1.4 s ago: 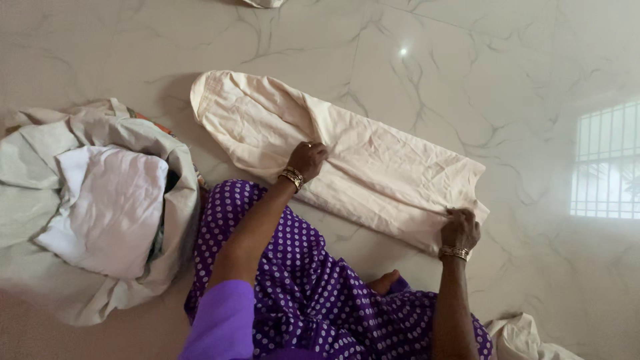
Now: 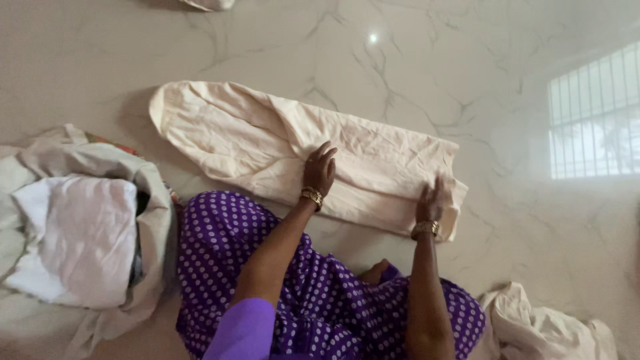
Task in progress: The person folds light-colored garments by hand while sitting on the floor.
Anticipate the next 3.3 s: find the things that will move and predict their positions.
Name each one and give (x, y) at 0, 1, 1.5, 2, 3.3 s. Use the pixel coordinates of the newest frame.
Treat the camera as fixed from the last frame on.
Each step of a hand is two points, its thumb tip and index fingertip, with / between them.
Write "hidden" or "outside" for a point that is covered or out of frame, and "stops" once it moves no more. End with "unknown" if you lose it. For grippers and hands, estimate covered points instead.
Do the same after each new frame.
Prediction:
cream long-sleeved shirt: (308, 158) (322, 147) (323, 156) (327, 166) (332, 191)
left hand: (334, 159)/(335, 147) (345, 139)/(340, 120) (281, 177)/(288, 159) (294, 194)/(293, 181) (356, 125)/(354, 133)
right hand: (433, 185)/(442, 180) (411, 170)/(418, 164) (392, 229)/(399, 216) (410, 234)/(409, 232) (478, 206)/(483, 204)

